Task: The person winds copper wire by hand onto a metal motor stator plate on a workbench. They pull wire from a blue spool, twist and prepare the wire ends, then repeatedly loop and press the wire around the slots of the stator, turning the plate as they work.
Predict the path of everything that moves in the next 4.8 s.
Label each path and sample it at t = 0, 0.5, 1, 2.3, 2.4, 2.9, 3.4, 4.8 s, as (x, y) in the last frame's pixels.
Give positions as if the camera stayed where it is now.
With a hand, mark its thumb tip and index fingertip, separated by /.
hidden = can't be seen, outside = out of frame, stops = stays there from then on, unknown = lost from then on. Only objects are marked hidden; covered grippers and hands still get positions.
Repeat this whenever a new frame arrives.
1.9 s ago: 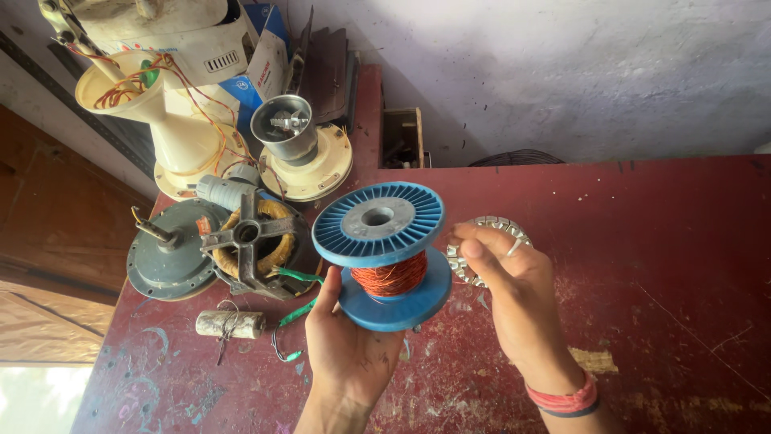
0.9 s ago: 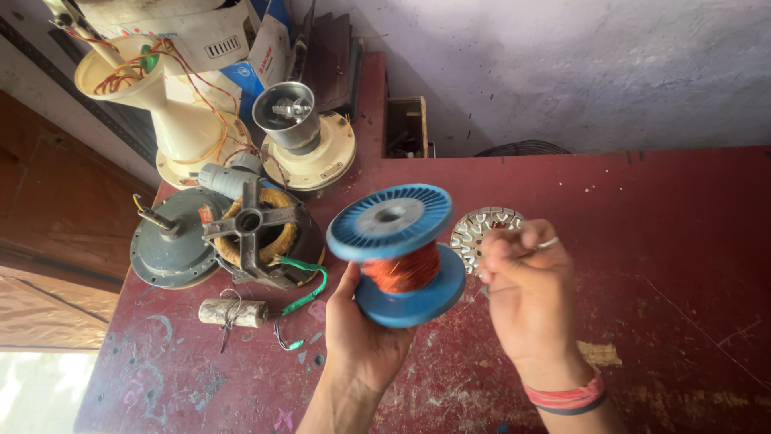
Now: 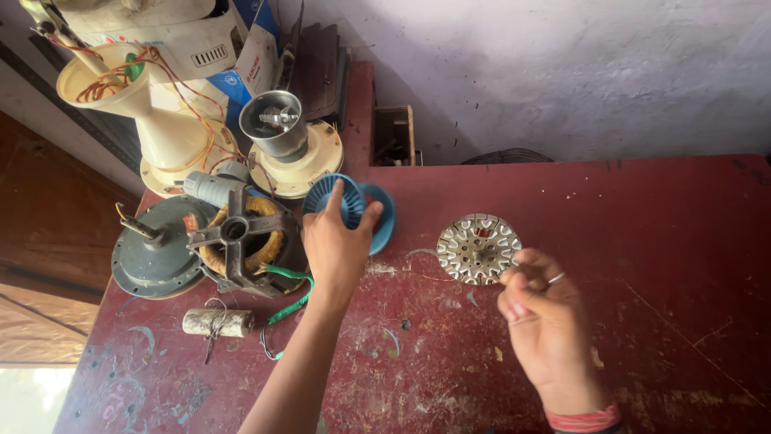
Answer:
thin copper wire strand: (446, 278) (431, 288) (438, 298) (420, 277) (424, 279) (422, 297) (420, 290) (446, 280)
left hand: (381, 204)/(338, 181) (385, 226)/(382, 207) (418, 294)/(416, 308) (376, 261)/(379, 266) (377, 264)/(379, 270) (423, 301)/(420, 303) (419, 304)/(406, 289) (395, 268)/(400, 275)
right hand: (519, 284)/(523, 263) (497, 303)/(489, 308) (474, 291)/(467, 299) (488, 328)/(481, 340) (493, 328)/(485, 335) (434, 293)/(424, 299) (435, 286)/(427, 285) (492, 288)/(488, 292)

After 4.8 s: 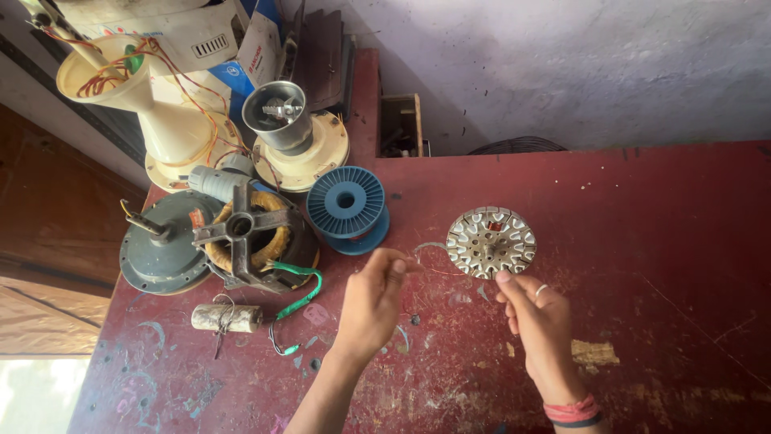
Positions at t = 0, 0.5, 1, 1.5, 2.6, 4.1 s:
thin copper wire strand: (455, 274) (450, 276) (436, 335) (485, 325) (449, 274) (451, 291)
left hand: (403, 261)/(409, 269) (384, 244)/(394, 255) (407, 216)/(411, 224) (424, 246)/(428, 251) (440, 272)/(444, 288) (445, 285)/(446, 288)
right hand: (502, 282)/(498, 285) (506, 262)/(500, 262) (442, 358)/(449, 373) (470, 358)/(471, 364) (459, 276)/(454, 270) (458, 299)/(462, 295)

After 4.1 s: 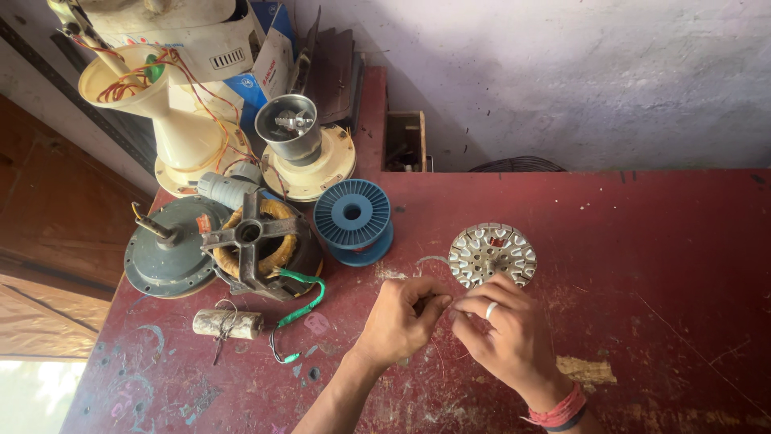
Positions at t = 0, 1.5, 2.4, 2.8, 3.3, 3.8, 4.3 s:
thin copper wire strand: (452, 305) (458, 303) (451, 296) (449, 290) stops
right hand: (458, 313)/(462, 310) (470, 296)/(471, 302) (454, 306)/(451, 306) (454, 300)/(453, 279) (448, 298)/(454, 288) (445, 301)/(451, 295) (452, 299)/(452, 284)

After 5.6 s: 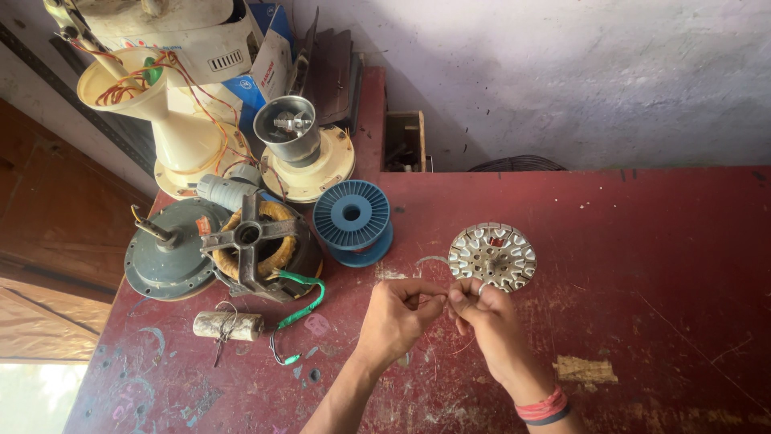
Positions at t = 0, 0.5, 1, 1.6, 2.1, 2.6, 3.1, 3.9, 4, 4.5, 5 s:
right hand: (454, 294)/(449, 302) (455, 297)/(454, 281) (451, 302)/(455, 291) (453, 306)/(454, 288) (464, 298)/(460, 295) (454, 305)/(451, 288) (458, 300)/(457, 314) (464, 298)/(462, 308) (465, 293)/(461, 304) (458, 304)/(458, 294) (454, 310)/(459, 300)

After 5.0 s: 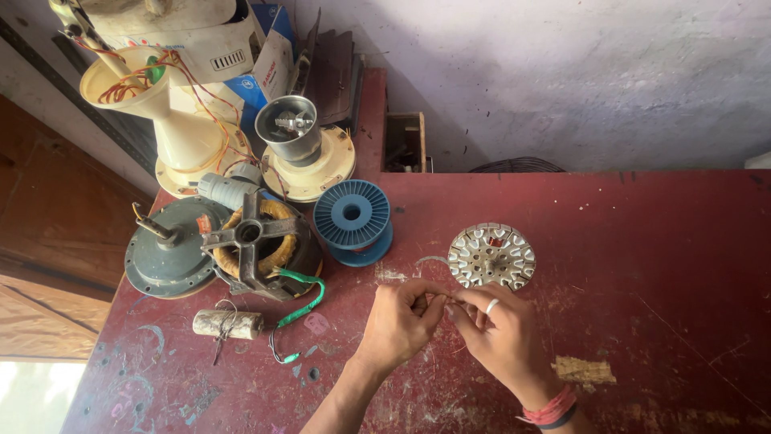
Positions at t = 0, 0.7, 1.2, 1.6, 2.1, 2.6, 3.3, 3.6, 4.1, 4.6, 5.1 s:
thin copper wire strand: (449, 299) (454, 299) (447, 298) (448, 300) (446, 295) (442, 301) (415, 333) (419, 328) (504, 341) (505, 333) (500, 335)
left hand: (440, 298)/(443, 295) (442, 298)/(442, 298) (441, 298)/(444, 298) (440, 297)/(443, 295) (441, 296)/(442, 295) (437, 302)/(439, 297) (394, 333)/(410, 328) (413, 328)/(419, 319) (392, 312)/(396, 304) (435, 340)/(438, 329) (442, 331)/(443, 319)
right hand: (453, 310)/(458, 301) (461, 305)/(461, 298) (456, 301)/(452, 308) (461, 295)/(455, 307) (451, 307)/(455, 294) (454, 304)/(451, 311) (436, 342)/(433, 340) (420, 358)/(440, 301) (469, 374)/(456, 384) (501, 362)/(491, 372) (501, 365)/(487, 377)

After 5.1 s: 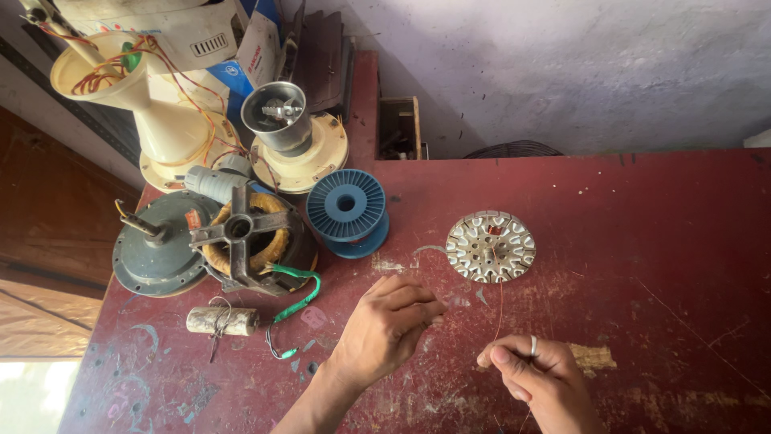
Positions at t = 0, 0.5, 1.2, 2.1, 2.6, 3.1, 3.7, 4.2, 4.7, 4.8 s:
round slotted metal stator plate: (490, 247) (490, 247) (490, 247) (490, 247) (488, 247) (486, 243) (493, 234) (497, 240) (505, 251) (506, 251)
thin copper wire strand: (500, 323) (503, 308) (496, 297) (484, 332) (466, 348) (465, 301) (481, 303) (548, 294) (528, 211) (531, 212)
left hand: (442, 320)/(443, 309) (442, 294)/(450, 287) (428, 299)/(426, 298) (474, 262)/(458, 220) (471, 241)/(460, 212) (465, 239)/(462, 210) (477, 220)/(462, 181) (499, 232)/(504, 215) (509, 255)/(514, 237) (511, 254)/(517, 236)
right hand: (501, 352)/(487, 364) (501, 330)/(487, 337) (499, 322)/(491, 323) (491, 336)/(487, 328) (513, 383)/(514, 371) (486, 243)/(483, 222) (497, 224)/(497, 213) (520, 223)/(512, 215) (539, 203)/(535, 195) (543, 200)/(539, 192)

